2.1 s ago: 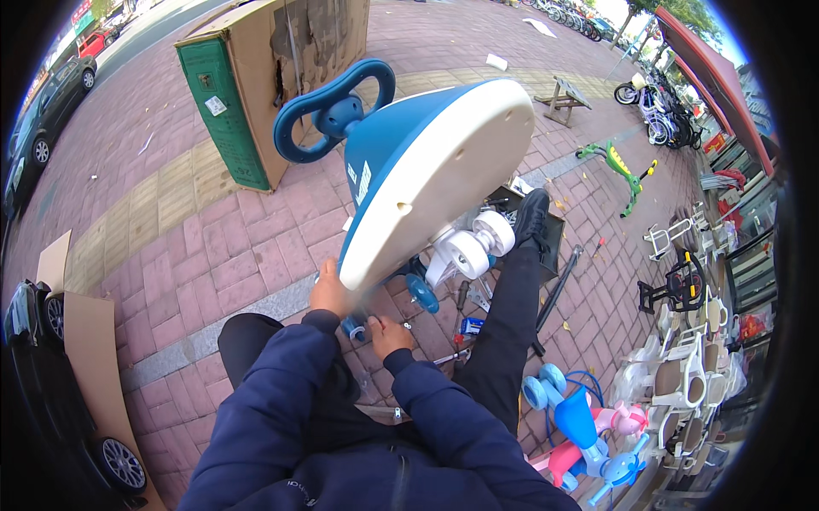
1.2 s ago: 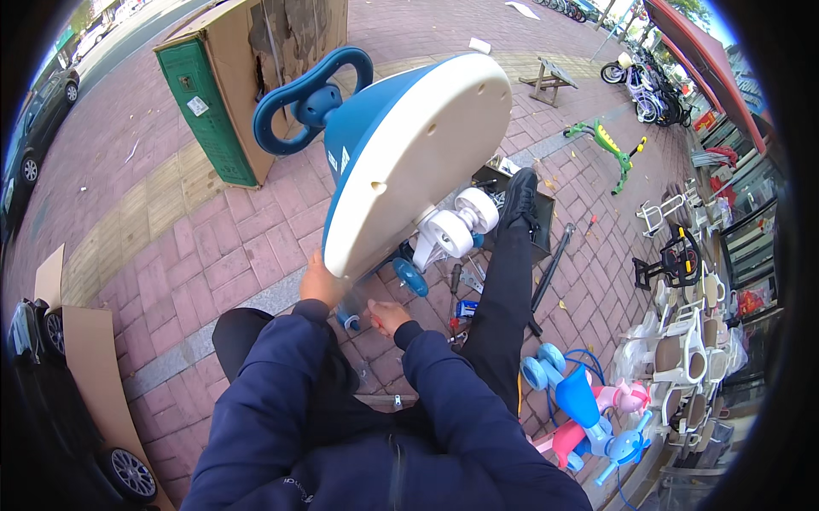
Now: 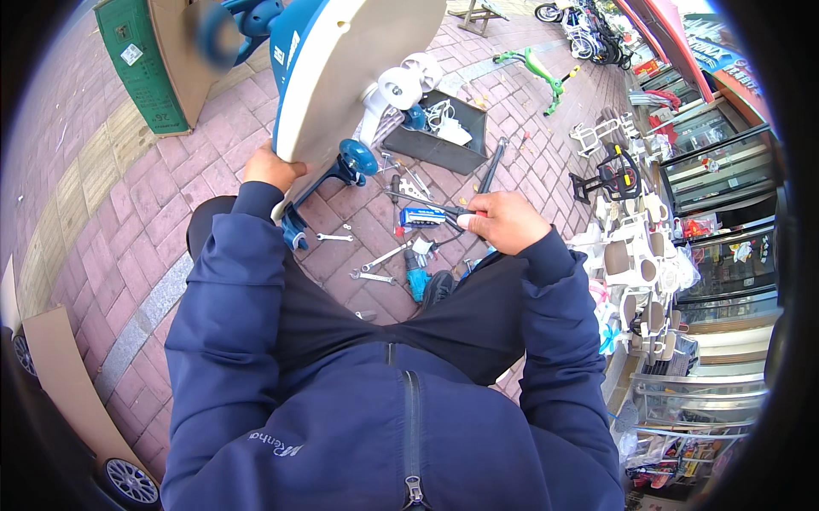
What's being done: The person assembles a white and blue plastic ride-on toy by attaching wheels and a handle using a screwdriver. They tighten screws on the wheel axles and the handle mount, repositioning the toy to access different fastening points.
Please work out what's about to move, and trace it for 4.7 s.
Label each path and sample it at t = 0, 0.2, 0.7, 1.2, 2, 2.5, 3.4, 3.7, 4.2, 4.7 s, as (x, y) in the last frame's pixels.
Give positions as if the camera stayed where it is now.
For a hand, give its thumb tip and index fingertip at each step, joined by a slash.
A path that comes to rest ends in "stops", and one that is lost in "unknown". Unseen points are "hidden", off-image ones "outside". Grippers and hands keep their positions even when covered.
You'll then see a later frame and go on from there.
white and blue ride-on toy: (339, 96) (322, 104) (306, 104) (311, 91) (258, 77) (257, 110) (262, 271) (265, 270) (286, 267) (289, 268)
red-handled screwdriver: (458, 216) (451, 230) (443, 222) (402, 221) (398, 180) (435, 195) (495, 116) (495, 119) (461, 167) (416, 126)
left hand: (305, 167)/(285, 147) (300, 168)/(284, 152) (293, 167)/(277, 153) (311, 100)/(287, 92) (252, 85)/(244, 83) (162, 89)/(161, 83) (216, 380)/(221, 368) (314, 226)/(303, 178) (340, 182)/(355, 135) (339, 183)/(357, 135)
right hand: (462, 222)/(475, 219) (452, 237)/(466, 236) (442, 231)/(452, 230) (409, 230)/(419, 227) (396, 187)/(400, 197) (425, 178)/(420, 186) (472, 108)/(468, 127) (473, 109)/(463, 128) (479, 177)/(484, 158) (434, 126)/(441, 105)

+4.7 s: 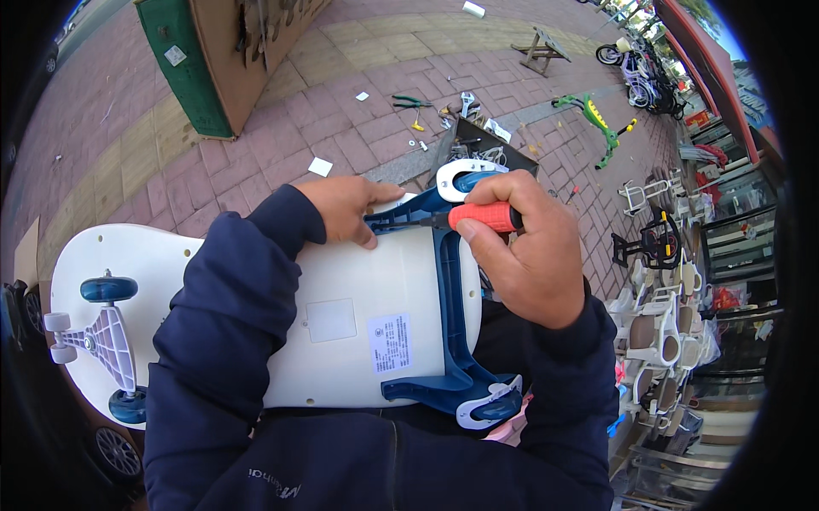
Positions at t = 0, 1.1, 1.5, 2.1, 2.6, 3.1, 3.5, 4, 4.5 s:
red-handled screwdriver: (450, 220) (418, 193) (420, 194) (422, 193) (425, 195) stops
right hand: (471, 222)/(483, 198) (415, 207)/(405, 171) (402, 198)/(423, 141) (406, 205)/(436, 133) (406, 206)/(430, 143) (402, 210)/(433, 140) (407, 202)/(440, 132) (402, 205)/(433, 136) (398, 204)/(431, 145)

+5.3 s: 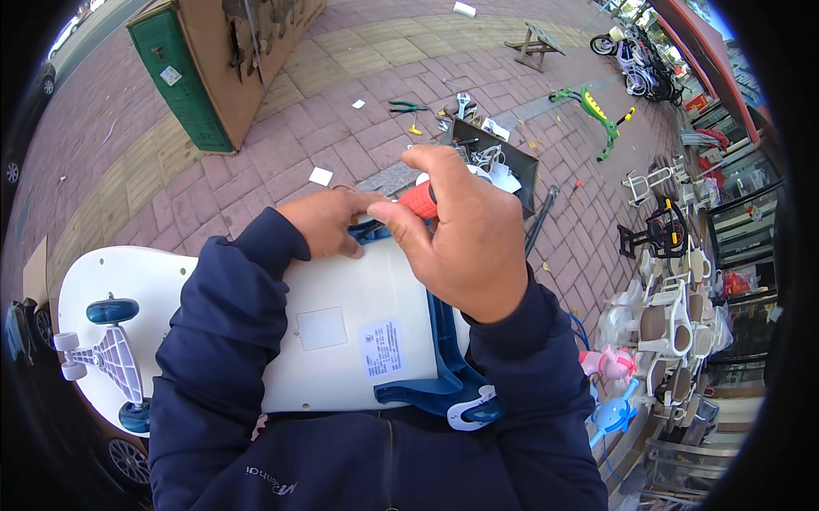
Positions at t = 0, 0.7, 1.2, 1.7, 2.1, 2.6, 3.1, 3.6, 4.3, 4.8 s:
white and blue ride-on toy: (297, 326) (295, 326) (295, 326) (298, 327) (299, 326) (302, 321) (277, 312) (298, 333) (306, 329) (313, 328)
red-handled screwdriver: (409, 204) (413, 193) (368, 200) (370, 200) (375, 199) (476, 165) (546, 233) (569, 269) (478, 257) (525, 235)
left hand: (358, 257)/(388, 206) (356, 254)/(385, 204) (352, 215)/(367, 212) (366, 220)/(370, 216) (368, 220)/(375, 216) (373, 232)/(386, 204) (375, 298)/(402, 246) (357, 245)/(369, 204) (370, 238)/(378, 196) (376, 240)/(380, 205)
right hand: (379, 204)/(411, 153) (391, 198)/(413, 160) (359, 206)/(364, 175) (358, 212)/(361, 182) (361, 208)/(375, 178) (485, 144)/(509, 124) (599, 297)/(655, 201) (620, 298)/(663, 215) (477, 259)/(490, 227) (523, 220)/(562, 195)

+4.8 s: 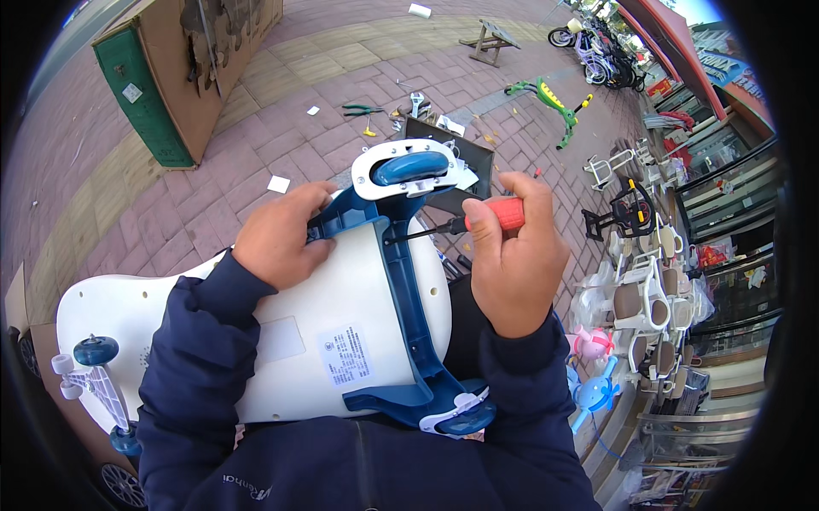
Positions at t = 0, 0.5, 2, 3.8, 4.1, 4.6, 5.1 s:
white and blue ride-on toy: (273, 332) (285, 323) stops
red-handled screwdriver: (467, 221) (436, 258) (446, 237) (447, 227) (524, 268) (463, 298) (456, 295)
left hand: (326, 240)/(327, 206) (366, 237)/(364, 204) (364, 235)/(361, 207) (365, 242)/(371, 209) (357, 235)/(365, 206) stops
right hand: (464, 207)/(502, 178) (417, 276)/(433, 239) (440, 243)/(459, 206) (434, 233)/(457, 201) (538, 269)/(560, 239) (461, 316)/(469, 289) (455, 309)/(467, 300)

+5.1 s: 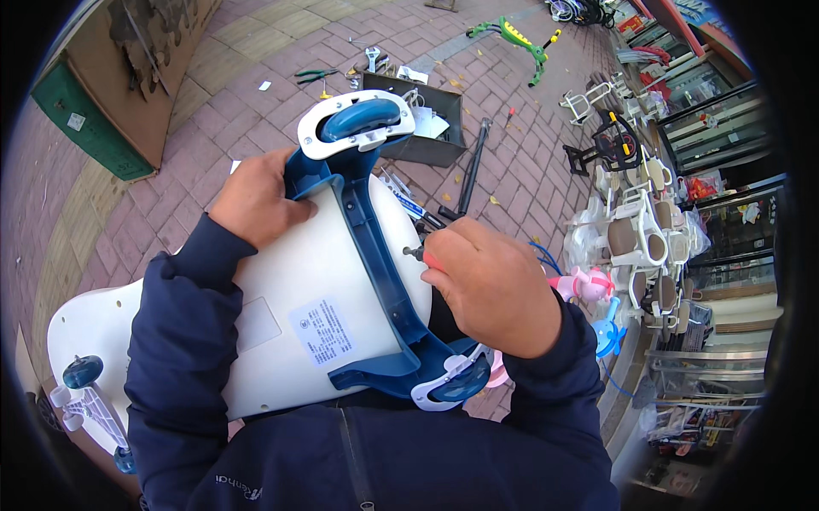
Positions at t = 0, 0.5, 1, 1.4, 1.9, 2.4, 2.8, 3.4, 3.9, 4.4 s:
white and blue ride-on toy: (258, 316) (259, 314) (259, 318) (257, 318) (258, 316) (259, 316) (258, 314) (251, 305) (253, 298) (253, 295)
red-handled screwdriver: (426, 257) (432, 257) (432, 256) (525, 272) (472, 323) (472, 325) (435, 339) (452, 313) (449, 290) (442, 287)
left hand: (310, 205)/(309, 176) (312, 205)/(308, 177) (315, 207)/(320, 166) (315, 199)/(314, 169) (312, 200)/(310, 174) (313, 198)/(309, 177) (313, 201)/(311, 177) (289, 181)/(285, 153) (278, 168)/(271, 140) (276, 168)/(267, 142)
right hand: (428, 273)/(439, 260) (426, 278)/(437, 251) (430, 273)/(444, 245) (568, 272)/(576, 258) (487, 327)/(494, 314) (487, 333)/(494, 316) (459, 376)/(448, 362) (449, 358)/(465, 312) (463, 308)/(465, 280) (437, 314)/(454, 279)

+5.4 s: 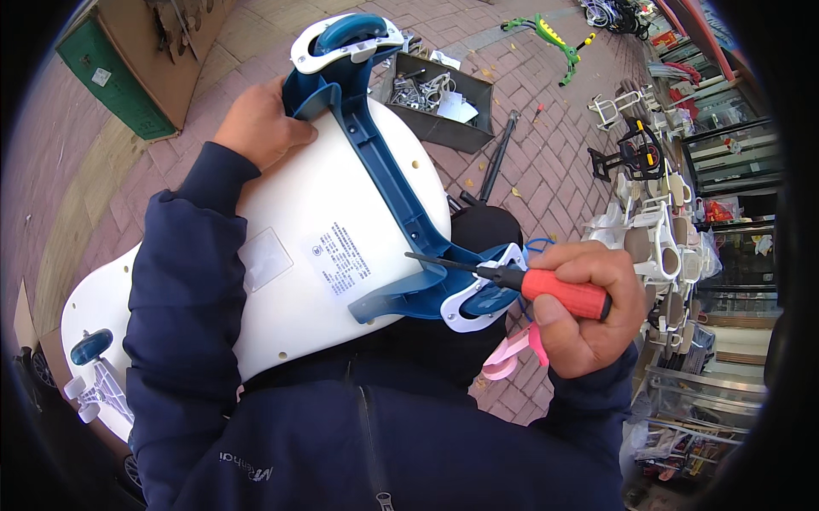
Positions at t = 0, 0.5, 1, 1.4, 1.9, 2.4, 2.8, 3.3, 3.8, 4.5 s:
white and blue ride-on toy: (265, 255) (263, 268) (270, 266) (269, 258) (269, 256) (265, 258) (264, 258) (265, 275) (273, 289) (278, 286)
red-handled screwdriver: (523, 281) (451, 366) (409, 380) (421, 358) (423, 338) (615, 337) (652, 344) (551, 253) (561, 223) (477, 218)
left hand: (314, 127)/(301, 100) (320, 130)/(305, 112) (321, 132)/(320, 106) (310, 123)/(300, 99) (311, 124)/(305, 95) (311, 127)/(302, 102) (306, 128)/(300, 99) (315, 144)/(314, 111) (334, 166)/(335, 137) (337, 167)/(340, 135)
right hand: (537, 296)/(564, 268) (457, 388)/(468, 365) (432, 421)/(427, 423) (416, 405)/(435, 358) (408, 385)/(435, 331) (651, 378)/(682, 327) (678, 373)/(717, 324) (561, 268)/(604, 239) (584, 212)/(609, 193) (465, 228)/(494, 209)

